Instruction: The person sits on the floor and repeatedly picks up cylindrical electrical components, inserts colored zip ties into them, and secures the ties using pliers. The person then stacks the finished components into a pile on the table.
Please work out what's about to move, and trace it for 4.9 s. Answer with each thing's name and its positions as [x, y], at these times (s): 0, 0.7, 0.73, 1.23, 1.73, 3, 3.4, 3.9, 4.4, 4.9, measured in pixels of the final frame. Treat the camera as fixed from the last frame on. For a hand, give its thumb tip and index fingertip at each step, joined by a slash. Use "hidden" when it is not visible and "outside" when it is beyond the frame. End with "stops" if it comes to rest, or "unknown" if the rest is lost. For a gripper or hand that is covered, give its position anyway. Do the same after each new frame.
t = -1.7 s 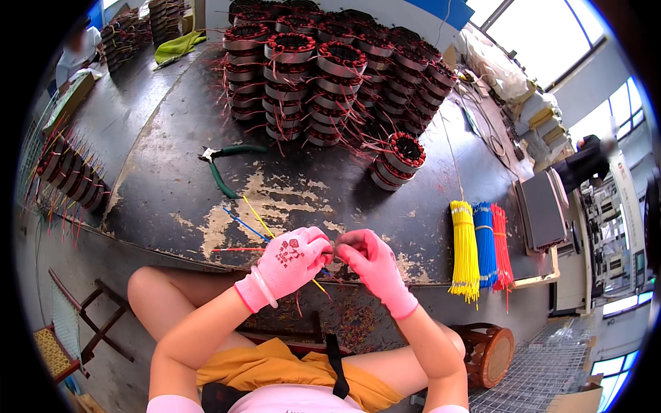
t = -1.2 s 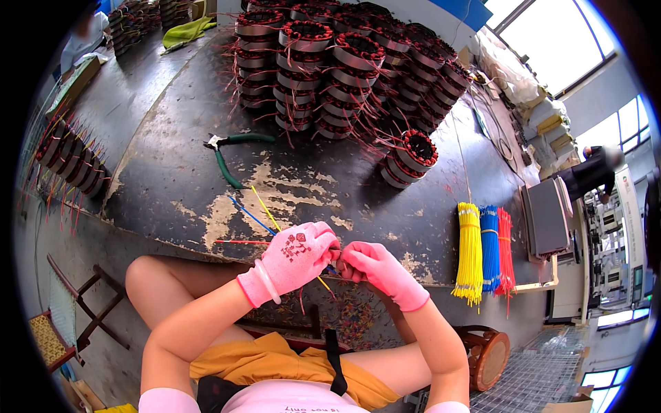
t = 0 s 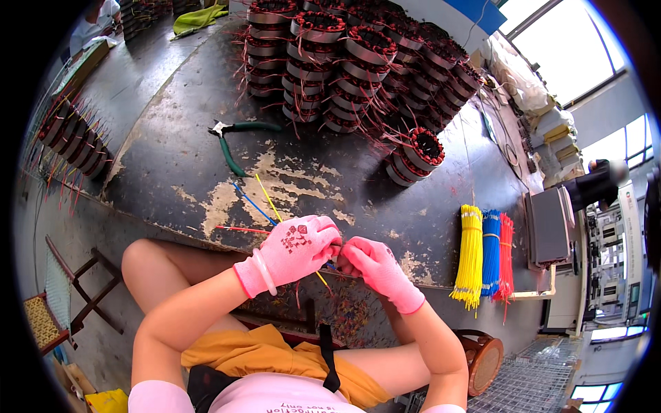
stator ring with red, blue and yellow wires: [318, 254] [319, 254] [318, 254] [317, 254] [318, 254] [315, 255] [313, 255] [314, 255] [310, 256] [290, 245]
left hand: [331, 250]/[332, 243] [330, 250]/[331, 244] [329, 250]/[330, 245] [329, 249]/[331, 243] [327, 249]/[331, 244] [329, 250]/[331, 247] [326, 249]/[330, 245] [326, 249]/[328, 245] [327, 249]/[327, 244] [277, 275]/[306, 220]
right hand: [344, 255]/[340, 260] [361, 238]/[350, 246] [370, 241]/[361, 249] [341, 250]/[342, 246] [340, 250]/[333, 259] [346, 249]/[358, 233] [343, 256]/[336, 263] [344, 241]/[330, 256] [366, 246]/[372, 250] [329, 236]/[336, 240]

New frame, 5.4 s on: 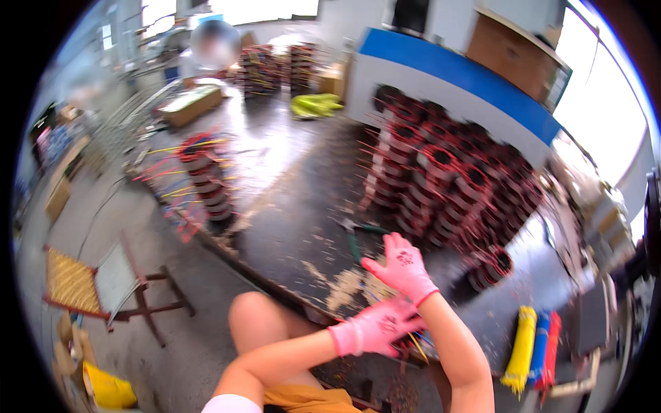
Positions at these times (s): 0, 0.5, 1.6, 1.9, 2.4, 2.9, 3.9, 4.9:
stator ring with red, blue and yellow wires: [401, 326] [409, 324] [404, 307] stops
green-handled cutting pliers: [357, 233] [364, 238] [447, 345] [447, 340] [453, 343] [454, 342] [448, 334] [452, 334]
left hand: [395, 354]/[429, 318] [400, 353]/[428, 328] [389, 328]/[425, 298] [390, 329]/[426, 298] [393, 328]/[418, 287] [392, 327]/[417, 288] [395, 328]/[420, 288] [403, 329]/[411, 283]
right hand: [366, 264]/[391, 238] [370, 250]/[380, 251] [441, 350]/[426, 354] [440, 344]/[427, 349] [450, 346]/[429, 350] [447, 348]/[430, 357] [443, 337]/[428, 341] [450, 333]/[432, 341]

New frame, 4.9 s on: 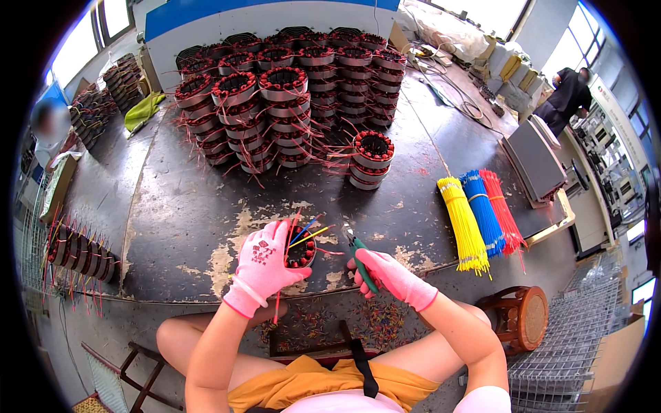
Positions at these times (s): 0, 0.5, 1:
stator ring with red, blue and yellow wires: [295, 249] [283, 241] [283, 242]
green-handled cutting pliers: [358, 252] [345, 259] [350, 251]
left hand: [306, 272]/[285, 222] [297, 260]/[263, 219] [296, 262]/[265, 218]
right hand: [359, 251]/[349, 267] [348, 253]/[339, 275] [350, 252]/[343, 266]

